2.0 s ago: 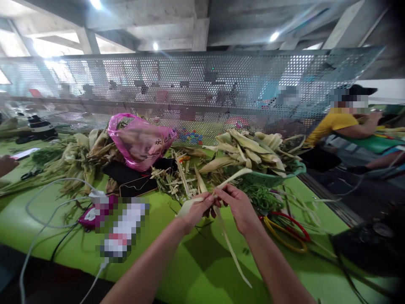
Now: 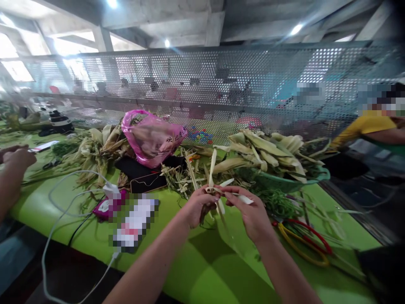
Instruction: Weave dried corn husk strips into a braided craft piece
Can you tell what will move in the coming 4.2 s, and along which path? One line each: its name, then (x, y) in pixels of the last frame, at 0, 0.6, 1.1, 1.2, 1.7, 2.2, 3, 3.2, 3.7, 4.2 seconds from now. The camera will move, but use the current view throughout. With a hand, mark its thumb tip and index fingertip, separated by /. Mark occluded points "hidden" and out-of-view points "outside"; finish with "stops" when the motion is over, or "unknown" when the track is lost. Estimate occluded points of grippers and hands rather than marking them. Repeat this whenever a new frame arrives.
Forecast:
braided corn husk strips: (213, 193) (212, 192) (209, 190) (210, 190) (217, 193) (214, 192) (217, 200) (221, 202) (215, 197) (218, 198)
left hand: (221, 197)/(220, 190) (213, 191)/(215, 189) (211, 189)/(213, 185) (212, 190)/(214, 188) (220, 196)/(222, 196) (217, 192)/(217, 191) (219, 204)/(215, 200) (222, 205)/(219, 203) (215, 198)/(216, 200) (227, 204)/(227, 204)
right hand: (226, 193)/(222, 191) (224, 198)/(219, 196) (219, 202)/(213, 196) (219, 201)/(214, 198) (222, 194)/(222, 194) (223, 195)/(219, 188) (222, 194)/(224, 193) (228, 189)/(228, 195) (220, 197)/(217, 194) (222, 195)/(221, 196)

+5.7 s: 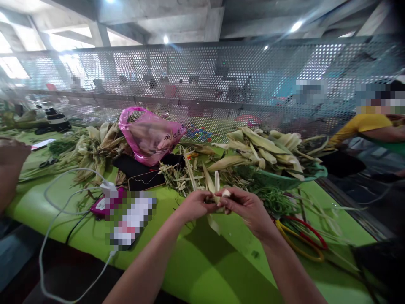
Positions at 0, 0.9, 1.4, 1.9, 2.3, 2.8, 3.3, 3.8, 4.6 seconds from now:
braided corn husk strips: (216, 201) (214, 198) (212, 198) (210, 200) (209, 202) (210, 195) (200, 189) (196, 187) (206, 190)
left hand: (220, 207)/(217, 205) (220, 209)/(213, 199) (220, 210)/(215, 200) (220, 210)/(216, 200) (219, 212)/(215, 203) (219, 201)/(214, 195) (205, 180)/(202, 183) (198, 175)/(193, 179) (207, 178)/(210, 182)
right hand: (221, 198)/(216, 195) (223, 195)/(220, 196) (221, 196)/(219, 196) (217, 198)/(214, 201) (218, 202)/(208, 200) (218, 200)/(210, 189) (201, 204)/(201, 200) (203, 216)/(206, 224) (210, 199)/(210, 204)

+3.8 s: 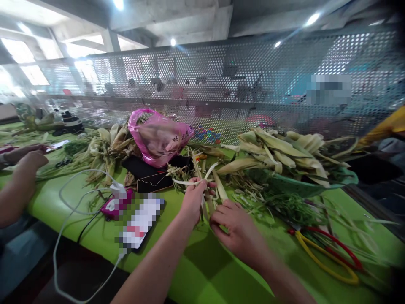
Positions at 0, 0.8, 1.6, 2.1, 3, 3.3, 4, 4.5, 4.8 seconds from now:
braided corn husk strips: (206, 191) (216, 195) (225, 201) (227, 203) (227, 200) (231, 202) (222, 198) (219, 197) (219, 200)
left hand: (208, 179)/(202, 183) (218, 182)/(221, 187) (229, 192)/(226, 198) (230, 210)/(231, 211) (222, 188)/(230, 203) (231, 195)/(235, 212) (221, 186)/(224, 197) (218, 185)/(220, 191) (220, 188)/(222, 188)
right hand: (213, 222)/(217, 231) (221, 205)/(220, 210) (234, 196)/(232, 194) (237, 193)/(244, 211) (239, 194)/(235, 200) (236, 195)/(234, 198) (230, 199)/(229, 201) (237, 195)/(240, 190) (220, 205)/(223, 209)

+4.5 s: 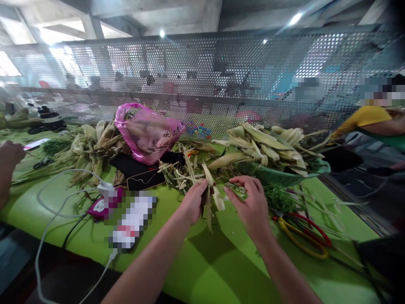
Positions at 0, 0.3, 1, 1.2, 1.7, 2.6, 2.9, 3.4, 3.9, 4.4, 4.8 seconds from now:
braided corn husk strips: (210, 191) (210, 194) (214, 191) (217, 193) (216, 192) (224, 197) (222, 195) (219, 197) (217, 191) (219, 191) (223, 192)
left hand: (209, 180)/(211, 185) (211, 182)/(213, 182) (215, 183)/(213, 192) (221, 187)/(218, 191) (219, 187)/(216, 193) (230, 199)/(232, 198) (226, 198)/(226, 200) (234, 205)/(234, 212) (218, 185)/(219, 189) (219, 185)/(219, 193) (225, 192)/(223, 202)
right hand: (228, 188)/(230, 183) (211, 198)/(215, 202) (218, 193)/(218, 187) (221, 190)/(222, 193) (222, 192)/(221, 193) (227, 188)/(229, 191) (227, 188)/(230, 192) (223, 192)/(222, 196) (224, 191)/(224, 192) (225, 188)/(222, 187) (227, 188)/(227, 190)

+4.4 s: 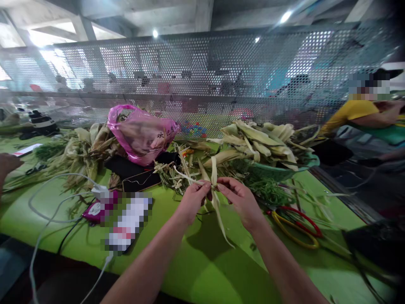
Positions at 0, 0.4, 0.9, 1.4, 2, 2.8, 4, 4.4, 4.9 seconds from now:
left hand: (212, 183)/(213, 190) (218, 189)/(216, 199) (211, 184)/(208, 185) (211, 183)/(210, 189) (209, 182)/(209, 187) (220, 190)/(214, 196) unknown
right hand: (218, 185)/(215, 184) (220, 185)/(220, 187) (214, 189)/(214, 191) (213, 191)/(213, 193) (216, 185)/(212, 184) (219, 184)/(220, 187) (212, 195)/(210, 194) (224, 187)/(225, 183) (215, 192)/(213, 189)

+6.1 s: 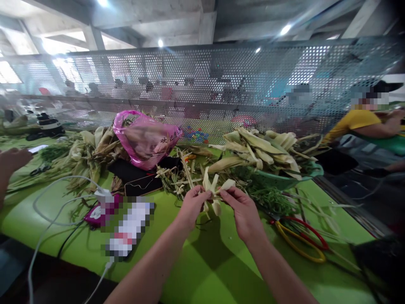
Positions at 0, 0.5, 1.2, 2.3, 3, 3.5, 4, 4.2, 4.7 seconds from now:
braided corn husk strips: (213, 193) (216, 193) (220, 196) (213, 199) (214, 202) (211, 203) (212, 199) (208, 201) (197, 190)
left hand: (212, 192)/(209, 196) (217, 205)/(221, 205) (226, 209)/(224, 213) (215, 205)/(211, 208) (213, 210)/(208, 210) (213, 209)/(209, 211) (215, 207)/(211, 207) (217, 210)/(213, 208) (199, 181)/(198, 183)
right hand: (221, 192)/(219, 190) (218, 197)/(216, 192) (221, 200)/(216, 187) (221, 199)/(220, 200) (222, 202)/(222, 206) (215, 202)/(215, 204) (220, 199)/(215, 193) (216, 202)/(210, 198) (202, 208)/(199, 206)

